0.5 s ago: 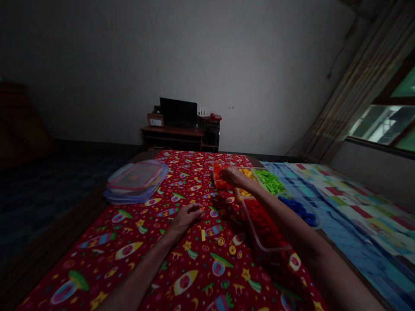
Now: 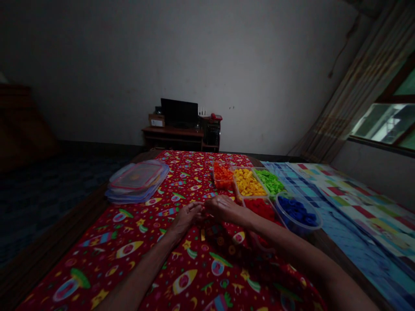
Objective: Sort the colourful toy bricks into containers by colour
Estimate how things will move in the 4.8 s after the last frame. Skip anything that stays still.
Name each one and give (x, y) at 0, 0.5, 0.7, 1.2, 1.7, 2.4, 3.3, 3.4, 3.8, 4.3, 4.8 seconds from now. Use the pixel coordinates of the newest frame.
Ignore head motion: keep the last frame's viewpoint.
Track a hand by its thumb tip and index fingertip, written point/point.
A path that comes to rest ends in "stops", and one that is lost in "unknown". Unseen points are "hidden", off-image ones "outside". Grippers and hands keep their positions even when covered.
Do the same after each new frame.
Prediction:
small yellow toy brick: (203, 235) (203, 235) (203, 235) (203, 234) (204, 229) (206, 228) (219, 232) (219, 231) (219, 231) (223, 225) (241, 183)
left hand: (202, 206)/(203, 206) (200, 203)/(202, 207) (201, 204)/(202, 208) (202, 233)/(204, 229) (202, 235)/(203, 233) (206, 234)/(206, 230) (220, 239)/(221, 232) (221, 239)/(222, 231) (220, 237)/(222, 230) (225, 232)/(227, 223) (246, 187)/(246, 182)
right hand: (209, 209)/(210, 211) (228, 160)/(229, 163) (230, 173)/(230, 178) (223, 214)/(220, 216) (226, 248)/(220, 247) (249, 260)/(232, 248) (243, 258)/(233, 250) (244, 257)/(233, 249) (242, 259)/(233, 247) (242, 229)/(235, 228) (249, 185)/(244, 183)

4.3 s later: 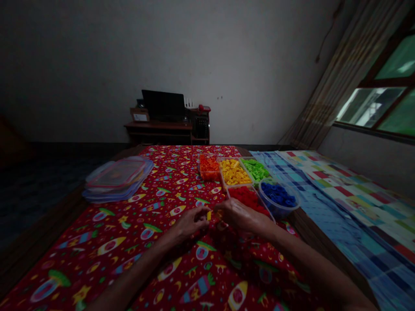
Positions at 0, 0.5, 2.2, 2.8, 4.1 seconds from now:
small yellow toy brick: (209, 215) (227, 173) hidden hidden hidden
left hand: (209, 221)/(211, 213) (230, 177)/(231, 173) (198, 211)/(204, 208) stops
right hand: (225, 217)/(218, 217) (233, 175)/(228, 173) (224, 221)/(223, 222) (227, 196)/(220, 196) (237, 209)/(238, 195)

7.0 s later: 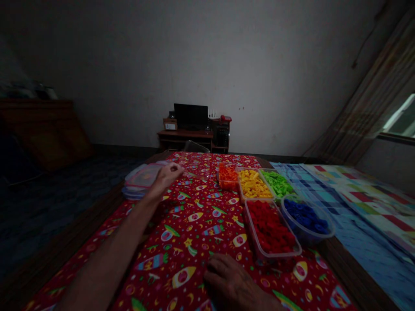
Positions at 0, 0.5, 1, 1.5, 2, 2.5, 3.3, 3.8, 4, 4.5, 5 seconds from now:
clear rectangular lid: (192, 160) (222, 165) (212, 164) (209, 160) (207, 161) (204, 162) (197, 159) (200, 160) (201, 161) (207, 163) (224, 176)
clear container of orange bricks: (228, 177) (228, 177) (225, 184) stops
left hand: (186, 169)/(180, 171) (213, 173)/(208, 175) (207, 170)/(202, 173) (203, 167)/(199, 169) (202, 168)/(197, 170) (199, 168)/(195, 171) (192, 165)/(188, 167) (195, 165)/(190, 168) (196, 166)/(192, 168) (203, 169)/(198, 172) (216, 178)/(211, 180)
right hand: (213, 285)/(203, 279) (240, 185)/(238, 185) (235, 187)/(236, 192) (227, 182)/(227, 179) (230, 178)/(229, 177) (233, 176)/(230, 177) (220, 170)/(220, 168) (231, 171)/(229, 170) (231, 170)/(230, 170) (229, 164)/(229, 171) (239, 172)/(238, 175)

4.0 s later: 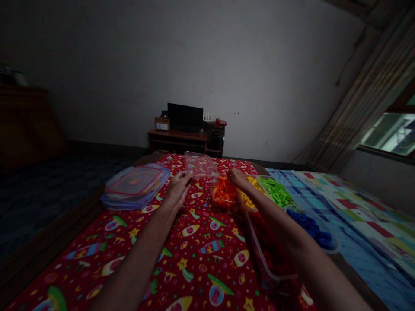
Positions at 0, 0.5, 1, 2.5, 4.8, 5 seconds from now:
clear rectangular lid: (201, 166) (209, 169) (226, 184) (214, 172) (224, 187) (224, 187)
left hand: (195, 172)/(190, 174) (203, 175)/(196, 178) (215, 185)/(210, 187) (203, 177)/(197, 180) unknown
right hand: (230, 176)/(228, 175) (229, 170)/(228, 176) (239, 178)/(237, 182) (236, 180)/(233, 183) (237, 183)/(234, 182) (237, 186)/(231, 183)

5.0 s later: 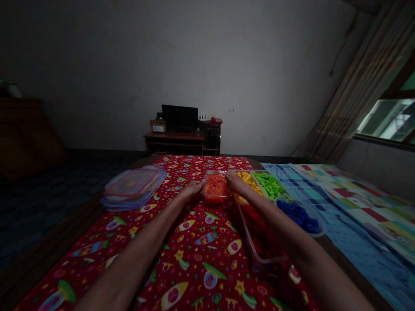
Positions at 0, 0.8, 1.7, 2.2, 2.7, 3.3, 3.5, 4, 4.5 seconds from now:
clear rectangular lid: (216, 184) (207, 182) stops
clear container of orange bricks: (216, 189) (207, 188) stops
clear container of yellow bricks: (248, 185) (250, 186) (242, 186) stops
pink-rimmed rectangular lid: (132, 183) (132, 183) (132, 183) (132, 183) (132, 183) (133, 184) (128, 158) (255, 208) (280, 223)
left hand: (208, 178)/(202, 188) (198, 179)/(194, 189) (197, 179)/(194, 189) (196, 179)/(194, 189) (154, 189)/(150, 188) (136, 184)/(137, 184) (118, 164)/(125, 164) (244, 233)/(243, 223) unknown
right hand: (230, 182)/(224, 180) (229, 180)/(227, 179) (226, 185)/(223, 183) (226, 185)/(224, 184) (244, 183)/(245, 188) (244, 195)/(247, 203) (247, 201)/(246, 210) (285, 216)/(275, 196) (315, 232)/(304, 215)

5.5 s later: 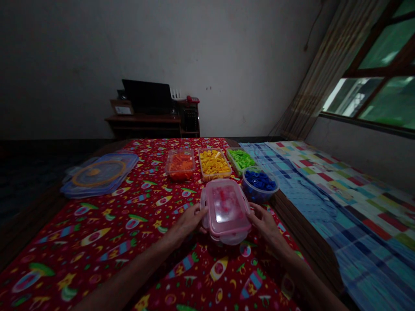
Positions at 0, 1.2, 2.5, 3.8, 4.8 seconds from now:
clear container of red bricks: (226, 218) (226, 207) stops
pink-rimmed rectangular lid: (226, 209) (226, 198) stops
round lid with orange rim: (99, 173) (99, 173) (121, 123) (260, 177) (264, 187)
left hand: (211, 206)/(209, 213) (212, 198)/(212, 202) (103, 133)/(101, 134) (247, 176)/(244, 180) (205, 161)/(203, 170)
right hand: (246, 210)/(242, 205) (244, 199)/(238, 197) (269, 192)/(263, 187) (276, 176)/(275, 186) (281, 168)/(275, 170)

